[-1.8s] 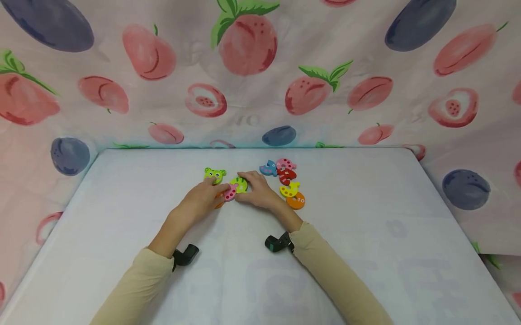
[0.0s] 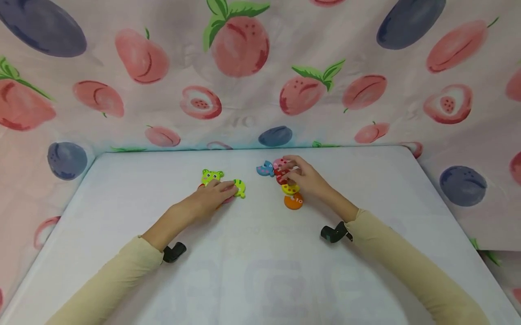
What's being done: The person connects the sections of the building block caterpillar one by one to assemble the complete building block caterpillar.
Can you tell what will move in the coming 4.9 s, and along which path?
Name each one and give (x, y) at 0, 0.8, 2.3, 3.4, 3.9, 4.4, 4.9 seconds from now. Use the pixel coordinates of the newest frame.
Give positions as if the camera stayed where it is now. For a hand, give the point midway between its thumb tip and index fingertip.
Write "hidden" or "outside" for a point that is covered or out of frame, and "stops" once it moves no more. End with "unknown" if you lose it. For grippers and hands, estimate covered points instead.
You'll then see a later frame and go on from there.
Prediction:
blue caterpillar block: (265, 169) (265, 169) (265, 169) (250, 191) (247, 191) stops
right hand: (286, 165) (285, 165) (266, 170) (249, 192) (247, 192) stops

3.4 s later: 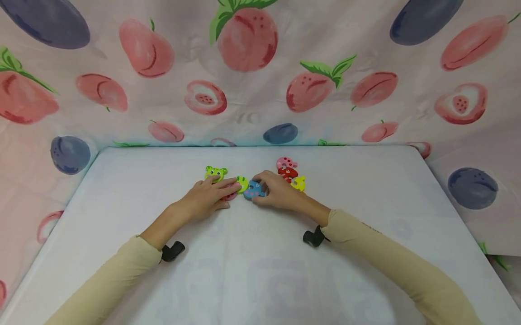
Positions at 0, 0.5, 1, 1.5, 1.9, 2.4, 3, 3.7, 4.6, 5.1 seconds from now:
left hand: (237, 195) (239, 194) (238, 194) (239, 193) (241, 189) (249, 190) stops
right hand: (253, 191) (251, 190) (250, 190) (249, 190) (249, 191) (275, 191) (298, 182) (294, 184) (292, 188) (290, 188)

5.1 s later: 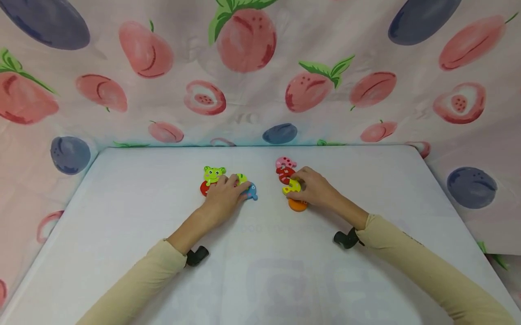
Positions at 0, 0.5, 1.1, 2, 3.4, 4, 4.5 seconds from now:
yellow dotted caterpillar block: (292, 187) (281, 191) (261, 197) stops
red striped caterpillar block: (285, 174) (285, 174) (285, 174) (285, 174) (283, 177) (281, 176) (277, 182)
right hand: (290, 188) (278, 192) (259, 199) (256, 198) (278, 183) stops

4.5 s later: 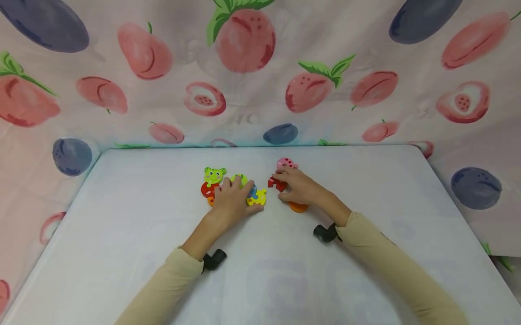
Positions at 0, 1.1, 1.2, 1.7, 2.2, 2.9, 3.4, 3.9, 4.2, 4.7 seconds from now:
red striped caterpillar block: (277, 183) (276, 181) (272, 184) (266, 191) stops
right hand: (277, 186) (275, 184) (272, 186) (266, 194) stops

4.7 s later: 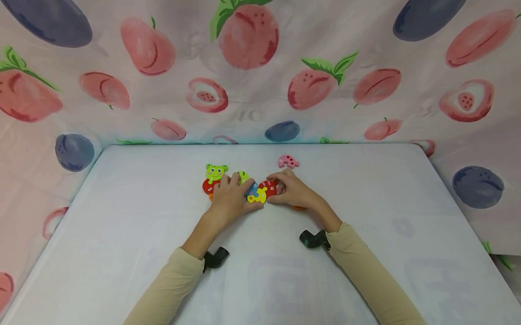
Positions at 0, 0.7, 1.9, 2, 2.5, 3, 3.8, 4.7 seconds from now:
pink dotted caterpillar block: (288, 162) (288, 162) (288, 162) (288, 162) (285, 163) (283, 163) (284, 167) (280, 180)
right hand: (269, 190) (270, 190) (282, 175) (285, 171) (285, 165) (283, 166) (282, 169) (276, 182)

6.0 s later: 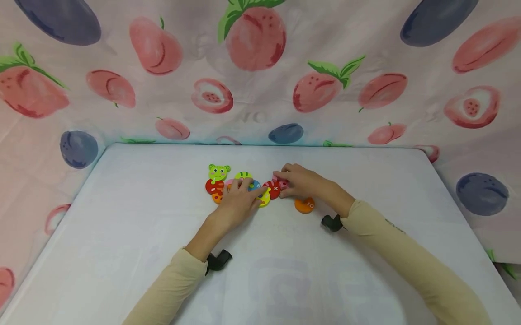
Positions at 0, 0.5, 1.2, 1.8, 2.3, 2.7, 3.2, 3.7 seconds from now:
caterpillar front section with green head: (217, 178) (217, 178) (217, 178) (217, 178) (217, 178) (217, 178) (223, 188) (225, 189)
orange number 10 tail block: (304, 205) (304, 205) (304, 205) (301, 203) (294, 193) (290, 192) (296, 193) (297, 193)
left hand: (266, 196) (266, 196) (266, 196) (266, 197) (266, 197) (266, 196) (238, 190) (231, 194)
right hand: (277, 185) (276, 192) (302, 202) (302, 208) (292, 192) (289, 192) (294, 195) (297, 196)

